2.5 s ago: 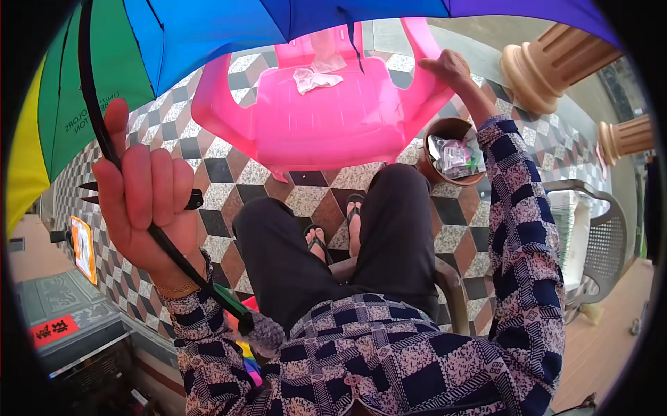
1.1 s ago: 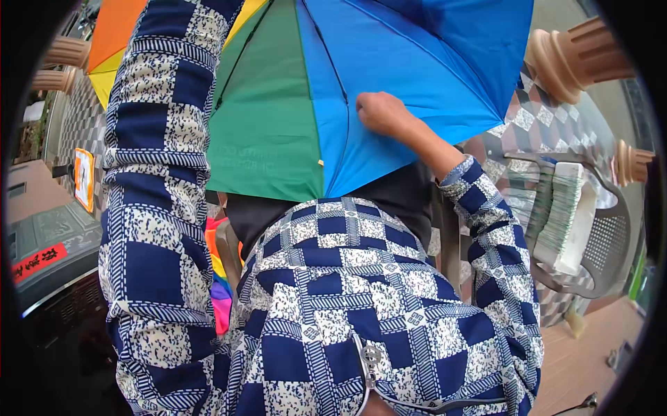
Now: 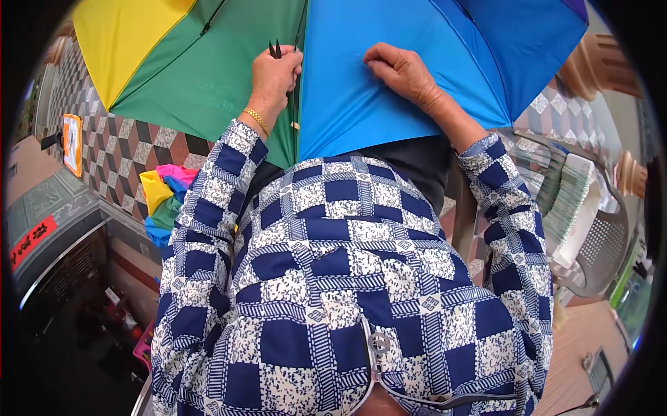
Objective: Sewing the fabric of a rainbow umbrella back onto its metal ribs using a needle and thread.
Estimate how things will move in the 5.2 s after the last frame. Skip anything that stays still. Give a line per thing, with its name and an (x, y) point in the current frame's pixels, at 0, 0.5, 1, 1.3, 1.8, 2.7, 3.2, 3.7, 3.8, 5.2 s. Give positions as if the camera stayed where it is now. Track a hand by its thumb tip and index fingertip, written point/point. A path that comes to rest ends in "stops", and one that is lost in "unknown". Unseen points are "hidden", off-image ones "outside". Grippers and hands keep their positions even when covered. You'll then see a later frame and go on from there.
rainbow umbrella: (328, 57) (322, 74) (326, 83) (325, 84) (341, 66) (320, 60) (309, 60) (323, 66) (330, 62) (309, 85)
black thread snips: (276, 52) (281, 40) (284, 41) (281, 43) (275, 80) (262, 105) (255, 119) (281, 154) (286, 88) (284, 51)
sewing needle with thread: hidden hidden hidden (326, 135) (333, 88) (313, 78) (307, 74) hidden hidden (312, 56)
left hand: (301, 54)/(299, 52) (302, 35)/(304, 43) (304, 37)/(307, 42) (302, 38)/(307, 41) (300, 86)/(299, 82) (282, 127)/(280, 128) (280, 114)/(280, 128) (303, 139)/(296, 152) (309, 99)/(302, 106) (297, 55)/(293, 63)
right hand: (370, 66)/(366, 60) (340, 140)/(340, 136) (353, 148)/(358, 145) (336, 140)/(338, 135) (324, 100)/(323, 107) (310, 80)/(319, 90) (297, 78)/(304, 89) (312, 129)/(322, 134) (314, 144)/(324, 145) (322, 54)/(315, 52)

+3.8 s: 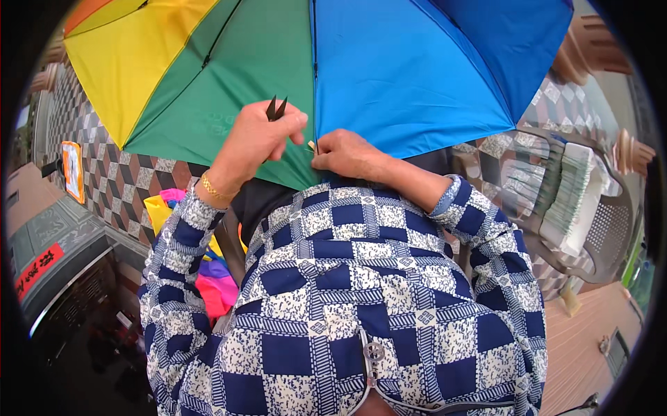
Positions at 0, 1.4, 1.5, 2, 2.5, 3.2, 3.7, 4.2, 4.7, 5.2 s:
rainbow umbrella: (323, 73) (304, 100) (303, 99) (290, 95) (287, 97) (287, 111) (294, 118) (303, 111) (331, 114) (339, 116)
black thread snips: (275, 110) (273, 66) (270, 68) (253, 97) (248, 98) (249, 91) (253, 89) (259, 88) (285, 87) (289, 85)
sewing needle with thread: hidden (300, 72) (298, 85) (294, 78) (284, 83) (276, 77) (276, 77) (283, 75) (310, 76) (314, 75)
left hand: (301, 120)/(295, 127) (288, 69)/(284, 77) (286, 69)/(285, 78) (256, 76)/(261, 78) (247, 75)/(255, 78) (259, 74)/(261, 76) (263, 74)/(263, 77) (266, 75)/(268, 74) (295, 75)/(296, 75) (298, 72)/(302, 74)
right hand: (314, 163)/(325, 163) (310, 69)/(303, 67) (307, 85)/(301, 83) (306, 85)/(304, 80) (300, 90)/(297, 89) (285, 76)/(283, 74) (287, 89)/(295, 92) (299, 85)/(301, 84) (324, 87)/(327, 86) (328, 88)/(333, 89)

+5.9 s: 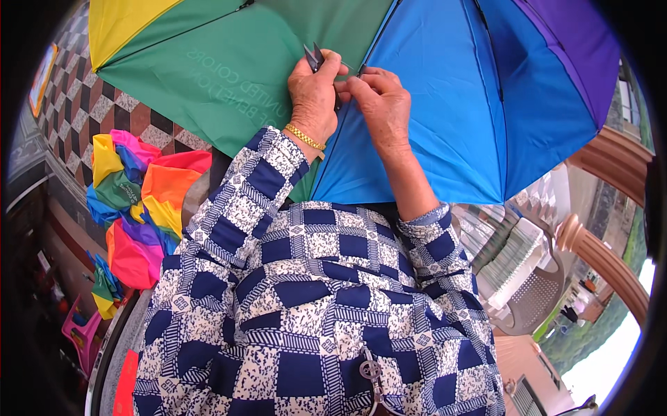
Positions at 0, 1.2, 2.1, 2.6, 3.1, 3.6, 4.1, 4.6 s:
rainbow umbrella: (352, 112) (358, 113) (352, 108) (356, 91) (356, 90) (353, 89) (350, 92) (348, 95)
sewing needle with thread: (351, 67) (350, 65) (357, 76) (376, 68) (559, 120) (361, 68) (353, 73) (352, 72)
left hand: (335, 54)/(335, 58) (341, 53)/(337, 58) (350, 64)/(348, 66) (342, 61)/(338, 64) (341, 60)/(339, 63) (335, 61)/(335, 64) stops
right hand: (355, 82)/(356, 81) (356, 83)/(354, 83) (368, 74)/(365, 76) (387, 74)/(387, 69) (552, 123)/(551, 119) (372, 80)/(370, 73) (363, 81)/(362, 79) (366, 79)/(364, 79)

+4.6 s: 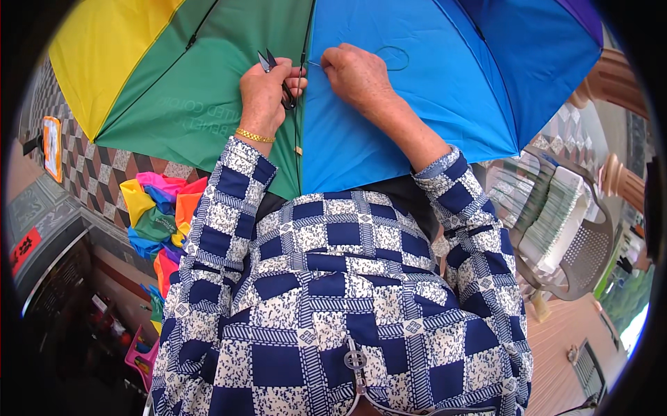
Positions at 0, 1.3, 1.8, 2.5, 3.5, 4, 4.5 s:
rainbow umbrella: (318, 88) (324, 87) (323, 93) (323, 100) (329, 97) stops
black thread snips: (276, 76) (277, 65) (276, 73) (277, 68) (282, 65) (284, 65) (293, 59)
left hand: (288, 61)/(289, 63) (295, 56)/(293, 59) (289, 57)/(289, 61) (290, 56)/(292, 61) (297, 54)/(297, 59) (299, 54)/(300, 59) (311, 53)/(311, 58)
right hand: (330, 66)/(329, 66) (331, 64)/(342, 59) (334, 71)/(336, 71) (330, 81)/(331, 79) (323, 70)/(328, 80) (325, 71)/(330, 80) (326, 75)/(331, 79)

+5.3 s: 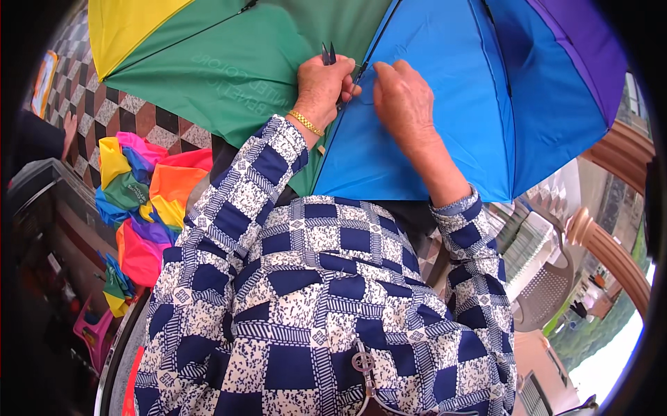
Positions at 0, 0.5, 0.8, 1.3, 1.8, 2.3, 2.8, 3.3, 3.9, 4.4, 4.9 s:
rainbow umbrella: (360, 104) (359, 101) (359, 96) (356, 89) (384, 29) outside outside (358, 95) (347, 100) (361, 111) (351, 112)
black thread snips: (329, 58) (323, 66) (321, 64) (324, 50) (367, 83) (358, 64) (346, 62) (350, 66) (349, 73) (353, 61) (328, 56)
sewing needle with thread: (371, 66) (405, 78) (549, 135) (542, 112) (471, 96) (395, 92) (382, 74) (504, 111) (571, 147) (368, 106) (370, 62)
left hand: (352, 62)/(349, 66) (343, 60)/(343, 64) (342, 57)/(342, 64) (339, 54)/(335, 55) (363, 89)/(371, 73) (380, 72)/(373, 73) (371, 65)/(364, 72) (360, 74)/(350, 73) (345, 82)/(343, 67) (376, 78)/(371, 78) (357, 61)/(353, 63)
right hand: (381, 82)/(378, 79) (422, 81)/(419, 78) (570, 137)/(570, 139) (542, 118)/(540, 111) (577, 162)/(574, 160) (395, 111)/(392, 101) (393, 78)/(390, 77) (510, 117)/(502, 114) (568, 160)/(561, 146) (381, 111)/(376, 99) (373, 81)/(367, 78)

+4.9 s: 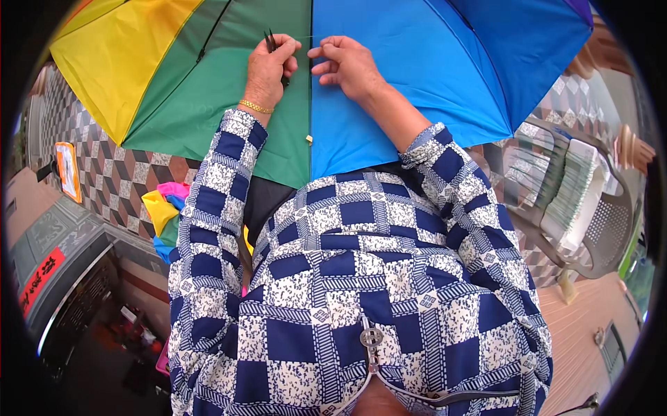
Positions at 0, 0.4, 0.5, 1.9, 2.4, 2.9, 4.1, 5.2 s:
rainbow umbrella: (318, 83) (315, 84) (318, 86) (326, 87) (359, 50) (370, 2) (318, 8) (361, 23)
black thread snips: (274, 49) (309, 65) (313, 67) (312, 71) (238, 41) (262, 64) (176, 128) (266, 51)
sewing needle with thread: (312, 37) (440, 25) (451, 33) (551, 69) hidden hidden hidden (429, 158)
left hand: (298, 41)/(297, 45) (310, 65)/(307, 59) (312, 67)/(310, 61) (309, 76)/(303, 71) (239, 46)/(227, 31) (261, 69)/(245, 58) (181, 112)/(185, 115) (271, 57)/(252, 40)
right hand: (321, 50)/(318, 51) (450, 37)/(441, 40) (465, 40)/(455, 42) (561, 80)/(548, 70) (414, 143)/(405, 128) (478, 112)/(474, 110) (234, 81)/(236, 76) (440, 167)/(435, 152)

